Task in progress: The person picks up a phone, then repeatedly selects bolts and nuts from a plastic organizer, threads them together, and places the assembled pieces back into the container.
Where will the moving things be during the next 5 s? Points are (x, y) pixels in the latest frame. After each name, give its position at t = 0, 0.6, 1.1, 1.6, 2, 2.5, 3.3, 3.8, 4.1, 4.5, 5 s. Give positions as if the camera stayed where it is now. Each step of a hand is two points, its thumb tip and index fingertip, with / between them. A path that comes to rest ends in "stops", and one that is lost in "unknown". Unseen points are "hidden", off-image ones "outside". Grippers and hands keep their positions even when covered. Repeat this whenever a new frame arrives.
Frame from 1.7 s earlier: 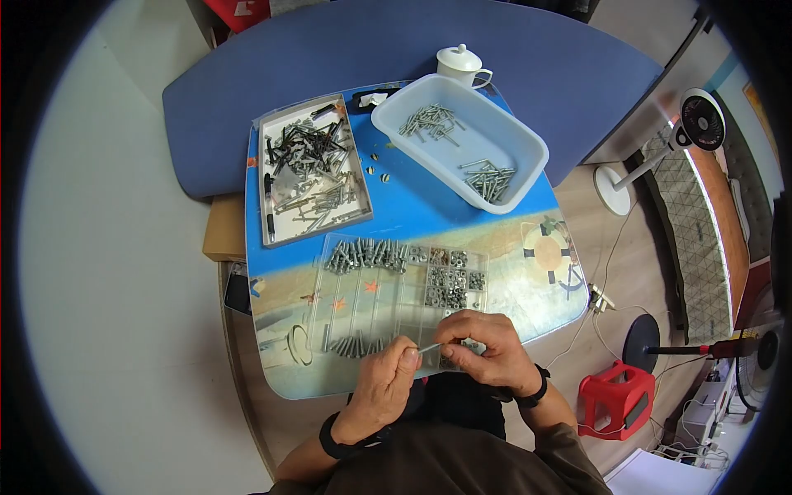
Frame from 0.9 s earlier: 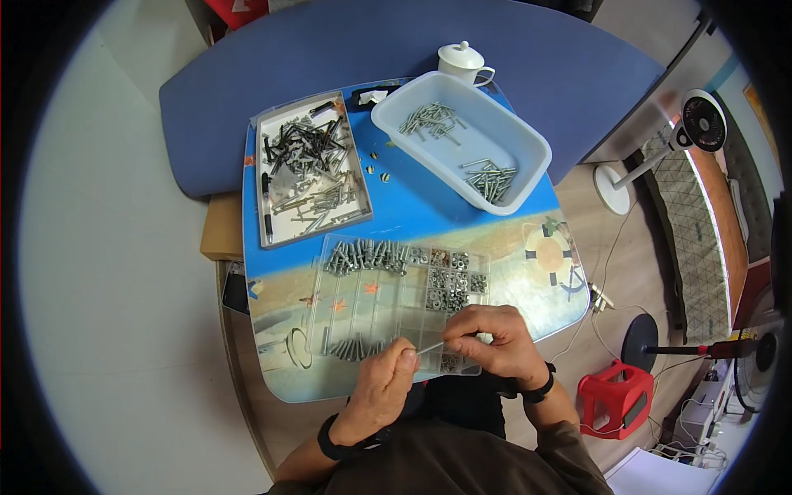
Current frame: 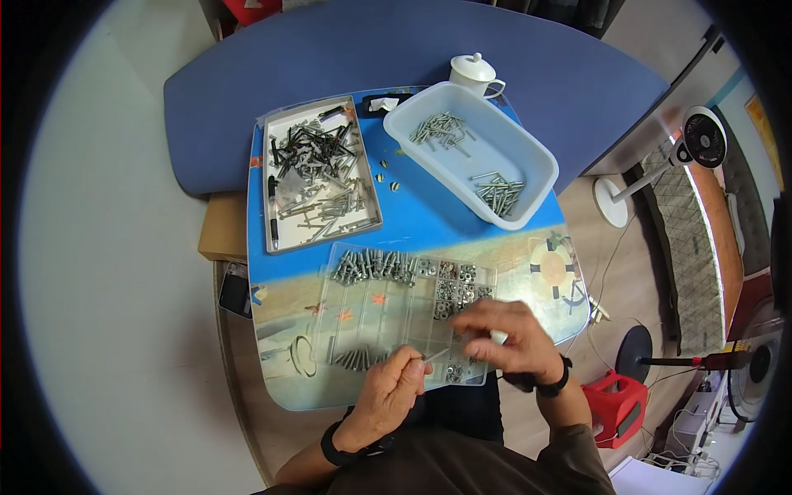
silver bolt: (434, 358) (434, 397) (425, 416) (386, 391) (359, 370) (330, 346) stops
silver bolt: hidden hidden hidden hidden hidden hidden (397, 272) (400, 359) (415, 414) (436, 438) (445, 436)
left hand: (418, 359)/(423, 373) (426, 403)/(421, 411) (413, 421)/(420, 439) (344, 380)/(348, 375) (314, 354)/(311, 347) (322, 356)/(318, 348) (321, 350)/(312, 348) (358, 394)/(348, 372) (415, 422)/(419, 413) (438, 443)/(440, 438) (437, 439)/(435, 435)
right hand: (466, 348)/(457, 324) (434, 418)/(429, 404) (424, 441)/(422, 425) (444, 354)/(440, 341) (437, 273)/(433, 263) (431, 274)/(426, 260) (406, 282)/(399, 268) (406, 365)/(399, 351) (419, 420)/(418, 413) (443, 456)/(444, 445) (453, 440)/(449, 428)

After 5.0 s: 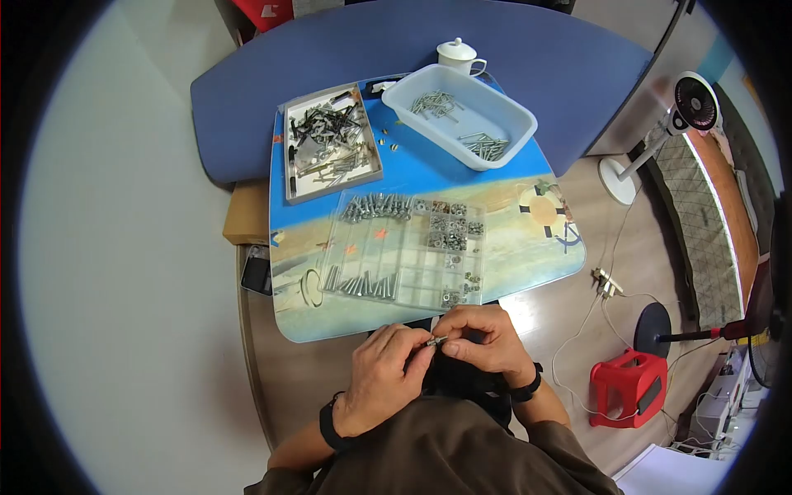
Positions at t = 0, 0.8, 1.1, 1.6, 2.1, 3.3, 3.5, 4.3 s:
silver bolt: (434, 342) (435, 329) (435, 327) (441, 320) (442, 315) (439, 303) (441, 304) (437, 296)
small steel nut: (439, 339) (440, 327) (441, 325) (447, 315) (449, 312) (444, 303) hidden hidden
left hand: (428, 347)/(424, 339) (429, 337)/(425, 328) (431, 332)/(425, 323) (438, 329)/(434, 319) (436, 322)/(431, 316) (434, 301)/(433, 299) (435, 301)/(433, 307) (428, 290)/(428, 313)
right hand: (442, 345)/(438, 333) (443, 337)/(439, 323) (441, 335)/(439, 315) (447, 321)/(446, 300) (454, 316)/(453, 298) (447, 303)/(445, 299) (443, 306)/(441, 300) (442, 300)/(441, 286)

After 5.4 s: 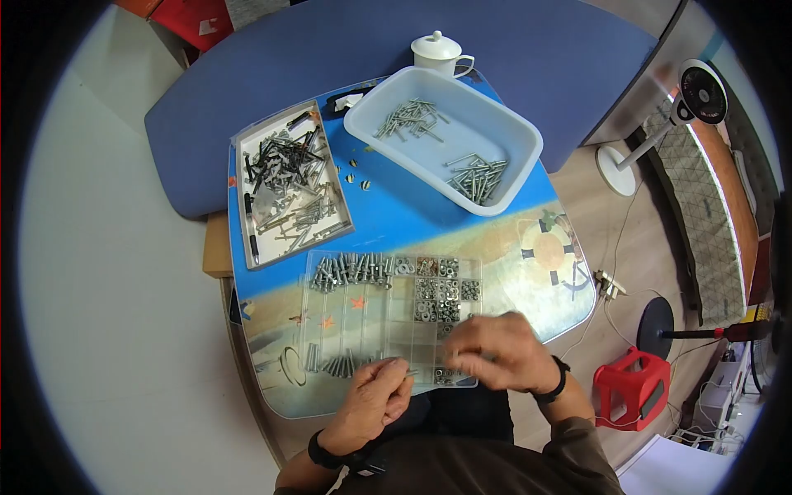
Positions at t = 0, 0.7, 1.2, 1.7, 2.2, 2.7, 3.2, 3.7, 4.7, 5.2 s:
silver bolt: (411, 371) (410, 355) (425, 402) (422, 421) (336, 385) (313, 353) stops
silver bolt: hidden hidden hidden hidden hidden hidden hidden hidden (343, 272) (342, 368)
left hand: (404, 359)/(398, 393) (398, 357)/(408, 365) (412, 404)/(415, 417) (416, 425)/(420, 433) (337, 389)/(334, 379) (308, 364)/(300, 356) (305, 369)/(299, 359) (306, 371)/(298, 364) (297, 373)/(290, 369) (304, 395)/(291, 384)
right hand: (451, 363)/(452, 347) (449, 302)/(449, 276) (423, 420)/(413, 404) (430, 435)/(425, 427) (439, 378)/(435, 367) (407, 270)/(407, 264) (405, 269)/(401, 261) (383, 288)/(370, 273) (346, 281)/(339, 268) (350, 375)/(335, 361)

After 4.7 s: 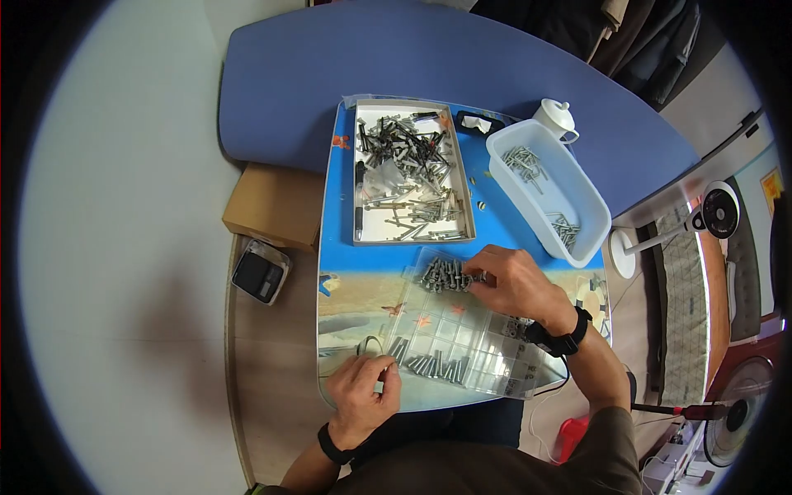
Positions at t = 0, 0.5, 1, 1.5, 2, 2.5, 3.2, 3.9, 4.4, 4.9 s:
silver bolt: (476, 278) (494, 364) (513, 413) (533, 419) (536, 420) stops
left hand: (390, 367)/(390, 362) (411, 392)/(409, 378) (506, 419)/(506, 407) (519, 427)/(523, 418) (526, 430)/(525, 421) (523, 426)/(526, 420) (527, 430)/(529, 423) (532, 427)/(533, 421) (526, 423)/(527, 418) unknown
right hand: (477, 287)/(472, 273) (492, 372)/(499, 356) (504, 419)/(526, 413) (533, 429)/(533, 400) (543, 423)/(550, 385) (532, 428)/(550, 384) (539, 432)/(555, 387) (542, 427)/(558, 385) (537, 417)/(547, 382) (544, 423)/(552, 388)

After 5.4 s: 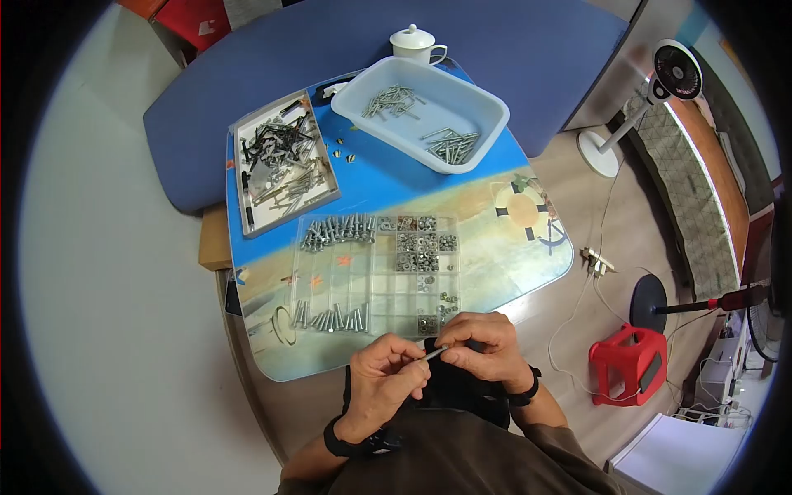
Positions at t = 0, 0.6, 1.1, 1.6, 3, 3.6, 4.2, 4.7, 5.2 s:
silver bolt: (433, 354) (427, 354) (420, 351) (413, 345) (381, 315) (398, 335) (411, 350) (408, 346) (347, 327)
left hand: (421, 364)/(420, 357) (415, 363)/(413, 358) (409, 358)/(405, 356) (406, 350)/(402, 347) (369, 320)/(367, 317) (393, 340)/(394, 335) (411, 357)/(407, 337) (398, 353)/(394, 347) (370, 332)/(365, 324)
right hand: (442, 361)/(439, 341) (434, 361)/(432, 349) (429, 355)/(427, 345) (418, 344)/(420, 340) (429, 227)/(424, 212) (405, 338)/(401, 327) (413, 343)/(417, 347) (409, 347)/(401, 342) (380, 331)/(382, 321)

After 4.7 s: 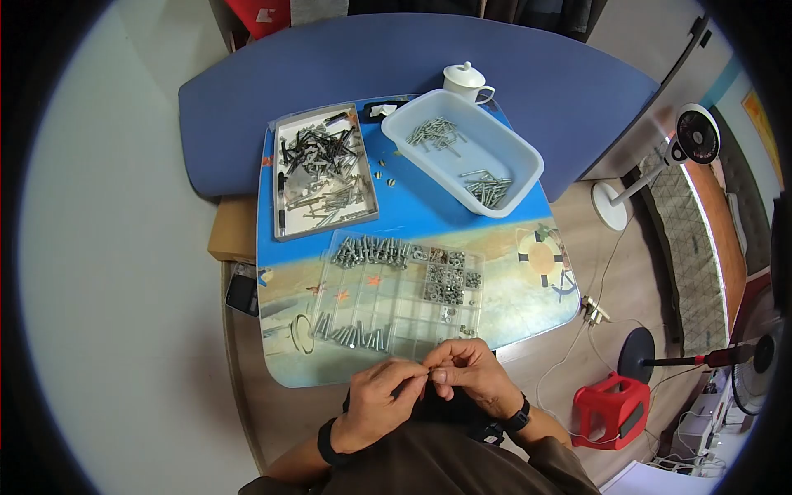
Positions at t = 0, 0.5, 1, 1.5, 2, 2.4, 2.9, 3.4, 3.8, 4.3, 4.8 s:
silver bolt: (429, 370) (372, 345) (322, 320) (328, 325) stops
left hand: (422, 376)/(421, 370) (399, 354)/(398, 346) (318, 328)/(311, 323) (319, 336)/(312, 331) (319, 340)/(316, 331) (316, 339)/(313, 331) (318, 340)/(315, 330) (315, 339)/(314, 331) (317, 342)/(313, 329) (314, 342)/(308, 330) (312, 344)/(304, 330)
right hand: (433, 371)/(425, 365) (408, 354)/(410, 345) (425, 289)/(425, 279) (414, 249)/(415, 242) (426, 246)/(422, 242) (470, 260)/(457, 250) (487, 269)/(468, 257) (481, 273)/(460, 259) (443, 265)/(426, 256) (392, 267)/(385, 248) (388, 258)/(380, 245)

